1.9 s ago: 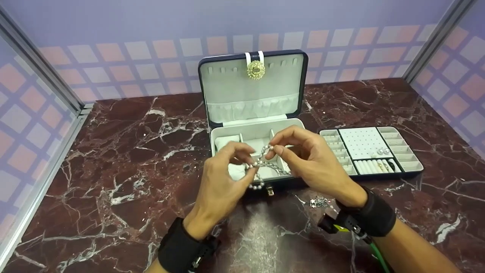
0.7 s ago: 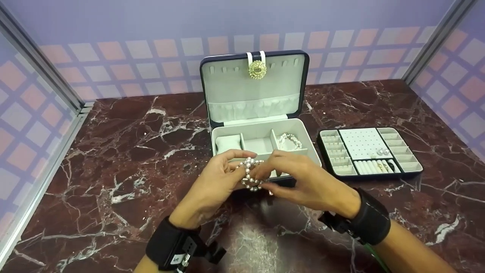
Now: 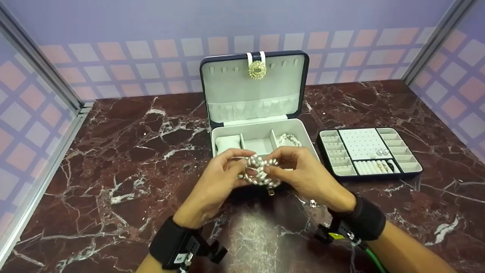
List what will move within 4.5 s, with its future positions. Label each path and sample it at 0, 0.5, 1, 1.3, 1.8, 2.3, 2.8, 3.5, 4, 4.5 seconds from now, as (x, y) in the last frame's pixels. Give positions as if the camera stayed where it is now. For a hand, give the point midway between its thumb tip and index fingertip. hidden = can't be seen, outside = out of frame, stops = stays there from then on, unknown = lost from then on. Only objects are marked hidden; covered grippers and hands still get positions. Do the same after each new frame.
white pearl necklace: (259, 171) (268, 173) (265, 161) (270, 149) (258, 138) (258, 144) stops
left hand: (250, 156) (260, 161) (255, 158) (243, 156) (213, 154) (212, 156) stops
right hand: (261, 165) (263, 160) (267, 145) (261, 139) (248, 131) (254, 133) (258, 144) (255, 146) (289, 159) (317, 197)

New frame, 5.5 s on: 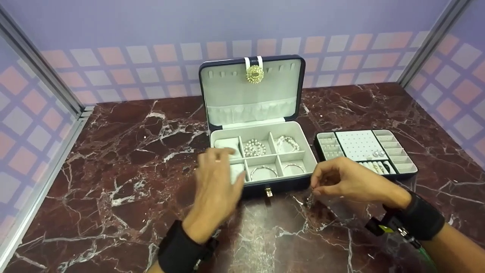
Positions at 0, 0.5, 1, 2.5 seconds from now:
thin silver chain necklace: (310, 200) (303, 195) (296, 187) (277, 104)
left hand: (238, 160) (299, 194) (281, 184) (212, 158)
right hand: (313, 190) (301, 185) (306, 178) (276, 86)

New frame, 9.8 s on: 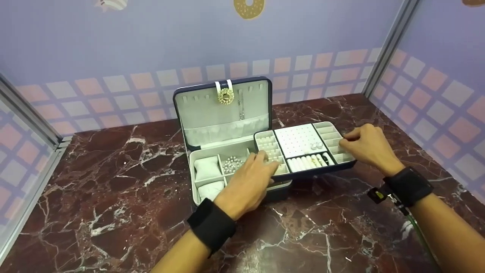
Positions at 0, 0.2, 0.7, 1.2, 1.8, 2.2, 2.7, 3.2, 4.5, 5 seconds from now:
jewelry organizer tray with compartments: (304, 149) (297, 150) (275, 157) (253, 161) (238, 166) (238, 167) (236, 164) (230, 170) stops
navy jewelry box with hinged lid and gold clasp: (230, 144) (230, 144) (230, 144) (230, 144) (230, 144) (230, 144) (230, 144) (231, 144) (239, 158) (241, 168)
left hand: (269, 173) (259, 178) (236, 184) (215, 189) (199, 195) (199, 198) (201, 188) (179, 112) (183, 129) (193, 165)
right hand: (338, 138) (331, 139) (310, 144) (291, 150) (281, 158) (276, 158) (278, 159) (246, 119) (242, 140) (248, 178)

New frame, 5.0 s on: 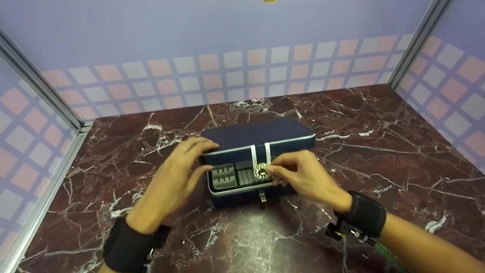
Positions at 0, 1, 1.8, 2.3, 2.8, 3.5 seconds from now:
left hand: (210, 154) (224, 179) (258, 179) (259, 176) stops
right hand: (265, 169) (266, 201) (269, 199) (267, 197) (266, 202) (263, 203)

